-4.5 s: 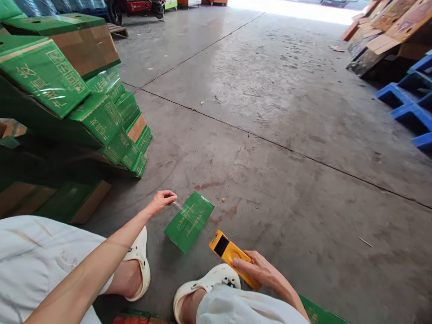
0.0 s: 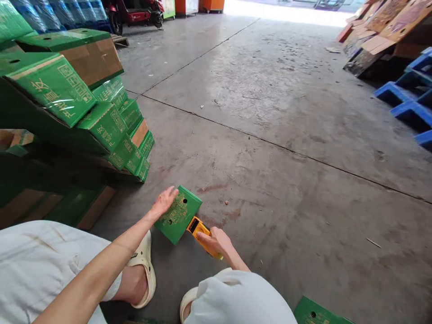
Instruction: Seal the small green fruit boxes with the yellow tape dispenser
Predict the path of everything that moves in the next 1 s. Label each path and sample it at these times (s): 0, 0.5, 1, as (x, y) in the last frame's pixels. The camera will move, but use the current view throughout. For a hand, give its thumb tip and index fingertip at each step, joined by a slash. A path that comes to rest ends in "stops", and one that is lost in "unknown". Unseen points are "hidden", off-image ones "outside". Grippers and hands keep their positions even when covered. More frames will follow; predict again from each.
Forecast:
yellow tape dispenser: (204, 237) (205, 234) (184, 218)
small green fruit box: (178, 214) (178, 210) (166, 203)
left hand: (177, 193)/(175, 190) (187, 230)/(180, 199) (161, 205)/(163, 185)
right hand: (200, 233)/(210, 241) (200, 231)/(208, 238) (182, 218)/(189, 226)

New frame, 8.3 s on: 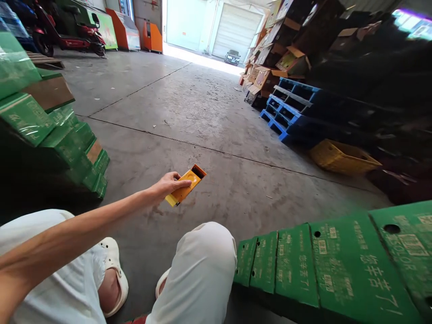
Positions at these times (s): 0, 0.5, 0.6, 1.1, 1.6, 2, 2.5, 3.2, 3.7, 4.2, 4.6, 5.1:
yellow tape dispenser: (186, 184) (166, 183) (164, 181) (130, 165) (143, 180) (172, 182) (214, 198) (197, 204) (193, 205) stops
small green fruit box: hidden hidden hidden (173, 181) (170, 204) (169, 205) (170, 206) (172, 209) (170, 208) (168, 213) (166, 216) (167, 212)
left hand: (195, 182)/(183, 182) (171, 177)/(164, 179) (168, 175)/(162, 178) (130, 154)/(129, 162) (146, 173)/(140, 180) (176, 192)/(175, 187) (155, 195)/(158, 193) (158, 204)/(157, 193) (161, 198)/(154, 195) (157, 195)/(156, 197) (157, 199)/(152, 200) (161, 212)/(163, 213)

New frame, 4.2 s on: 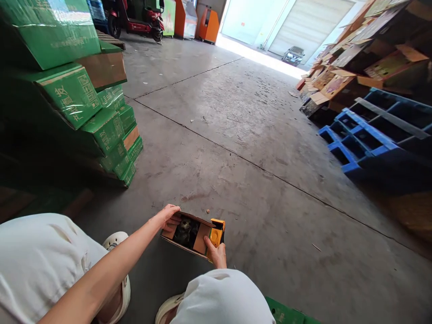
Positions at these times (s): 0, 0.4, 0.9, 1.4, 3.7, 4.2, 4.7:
yellow tape dispenser: (217, 235) (214, 233) (214, 231) (214, 233) (216, 223) stops
left hand: (181, 208)/(178, 209) (180, 214)/(173, 210) (181, 234)/(183, 236) (176, 236)/(183, 223) (178, 229)/(185, 221) (193, 231)/(194, 231) (189, 239)/(200, 230)
right hand: (206, 236)/(214, 242) (205, 235)/(213, 240) (204, 234)/(213, 240) (204, 235)/(212, 240) (206, 231)/(215, 233) stops

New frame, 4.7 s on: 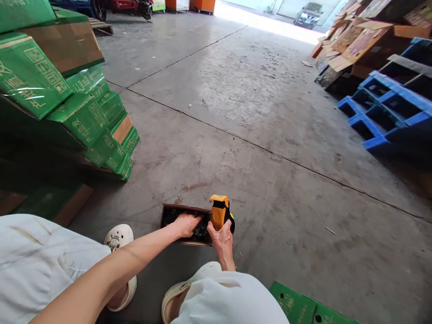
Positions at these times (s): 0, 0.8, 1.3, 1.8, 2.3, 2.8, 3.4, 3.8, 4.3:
yellow tape dispenser: (221, 213) (220, 215) (220, 214) (221, 214) (220, 215) (219, 214) (218, 214) (217, 215) (213, 219)
left hand: (191, 229)/(202, 220) (185, 232)/(199, 223) (178, 222)/(185, 216) (188, 221)/(196, 214) (197, 233)/(206, 224) (198, 240)/(205, 231) (173, 222)/(180, 219) (175, 234)/(181, 230) (159, 220)/(152, 205)

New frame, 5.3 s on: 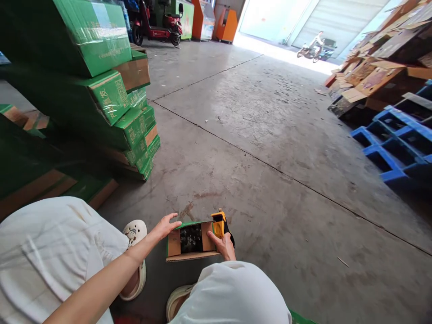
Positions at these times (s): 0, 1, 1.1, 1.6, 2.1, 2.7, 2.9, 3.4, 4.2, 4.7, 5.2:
yellow tape dispenser: hidden hidden (233, 214) (225, 233) (214, 226) (211, 225) (217, 228) (219, 232) (203, 226) (204, 224) (204, 223)
left hand: (182, 222)/(177, 216) (176, 243)/(177, 220) (175, 241)/(179, 218) (188, 263)/(191, 231) (188, 237)/(190, 233) (179, 251)/(193, 225) (177, 248)/(196, 224) (188, 237)/(184, 213) (183, 230)/(186, 216) (180, 234)/(175, 212) (182, 229)/(180, 209)

